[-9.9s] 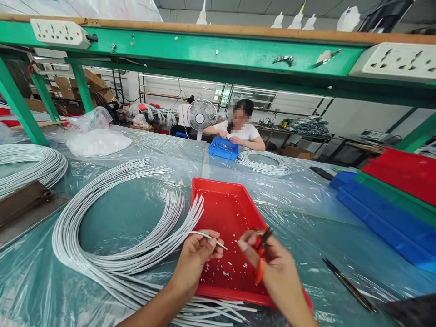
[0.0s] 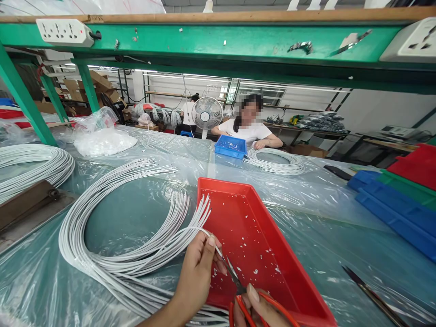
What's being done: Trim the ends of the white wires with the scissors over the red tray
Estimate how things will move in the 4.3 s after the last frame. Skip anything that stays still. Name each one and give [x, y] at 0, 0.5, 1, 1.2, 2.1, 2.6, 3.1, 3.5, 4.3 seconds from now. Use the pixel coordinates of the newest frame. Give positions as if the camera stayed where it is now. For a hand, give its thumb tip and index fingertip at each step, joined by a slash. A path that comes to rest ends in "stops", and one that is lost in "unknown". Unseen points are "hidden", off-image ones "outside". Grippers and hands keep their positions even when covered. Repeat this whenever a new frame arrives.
red-handled scissors: hidden hidden [263, 283] [256, 277] [253, 263] [251, 265] [258, 279] [241, 284] [263, 284]
single white wire: [202, 230] [203, 231] [206, 230] [208, 235] [209, 247] [211, 243] [205, 239] [203, 240] [210, 243]
left hand: [215, 234]/[220, 249] [216, 236]/[222, 252] [219, 235]/[223, 251] [224, 240]/[228, 257] [233, 251]/[247, 262] [232, 249]/[236, 251] [226, 244]/[222, 252] [228, 245]/[224, 259] [235, 249]/[231, 269]

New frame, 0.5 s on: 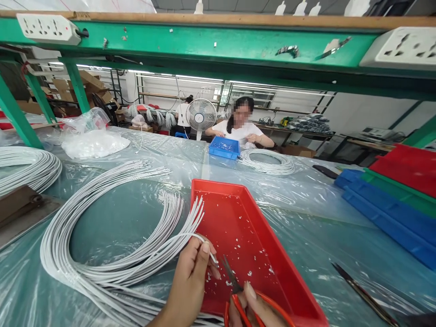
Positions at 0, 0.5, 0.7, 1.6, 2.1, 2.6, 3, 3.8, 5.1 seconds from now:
red-handled scissors: hidden [256, 288] [249, 282] [246, 268] [244, 269] [251, 283] [234, 290] [256, 290] [252, 271]
single white wire: [195, 235] [198, 235] [200, 239] [201, 252] [204, 248] [197, 244] [196, 245] [202, 248] [204, 250]
left hand: [208, 241]/[214, 257] [211, 240]/[215, 256] [217, 244]/[221, 262] [225, 257]/[239, 267] [224, 253]/[229, 255] [218, 249]/[215, 257] [220, 249]/[217, 264] [228, 254]/[224, 274] [228, 263]/[234, 270]

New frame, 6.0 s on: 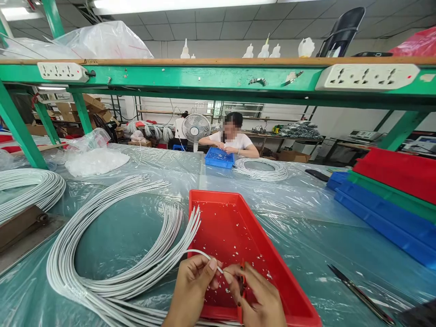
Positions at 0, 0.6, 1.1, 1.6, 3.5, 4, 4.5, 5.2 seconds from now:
red-handled scissors: [242, 289] [242, 288] [262, 271] [246, 285] hidden hidden [234, 281] [247, 294]
single white wire: [196, 252] [199, 251] [197, 249] [194, 244] [193, 243] [192, 242] [191, 244] [199, 253]
left hand: [221, 258]/[221, 276] [222, 258]/[223, 280] [217, 253]/[217, 271] [213, 250]/[210, 266] [211, 248]/[209, 265] [209, 247]/[209, 264] [209, 248]/[210, 262] [220, 259]/[222, 277]
right hand: [231, 280]/[226, 282] [235, 281]/[228, 284] [250, 257]/[247, 256] [228, 287]/[225, 282] unknown

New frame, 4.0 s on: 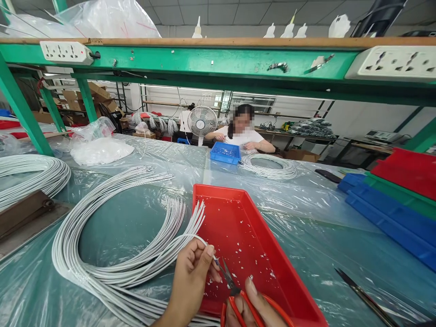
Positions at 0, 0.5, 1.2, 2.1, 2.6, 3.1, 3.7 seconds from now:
red-handled scissors: hidden [238, 279] [252, 293] [242, 294] [260, 295] [255, 280] [261, 274]
single white wire: [196, 236] [195, 238] [203, 247] [203, 249] [226, 274] [225, 274] [222, 271]
left hand: [214, 243]/[213, 259] [214, 243]/[214, 257] [226, 256]/[226, 273] [225, 252]/[226, 280] [230, 279]/[240, 273] [235, 267]/[238, 292] [231, 268]/[233, 276]

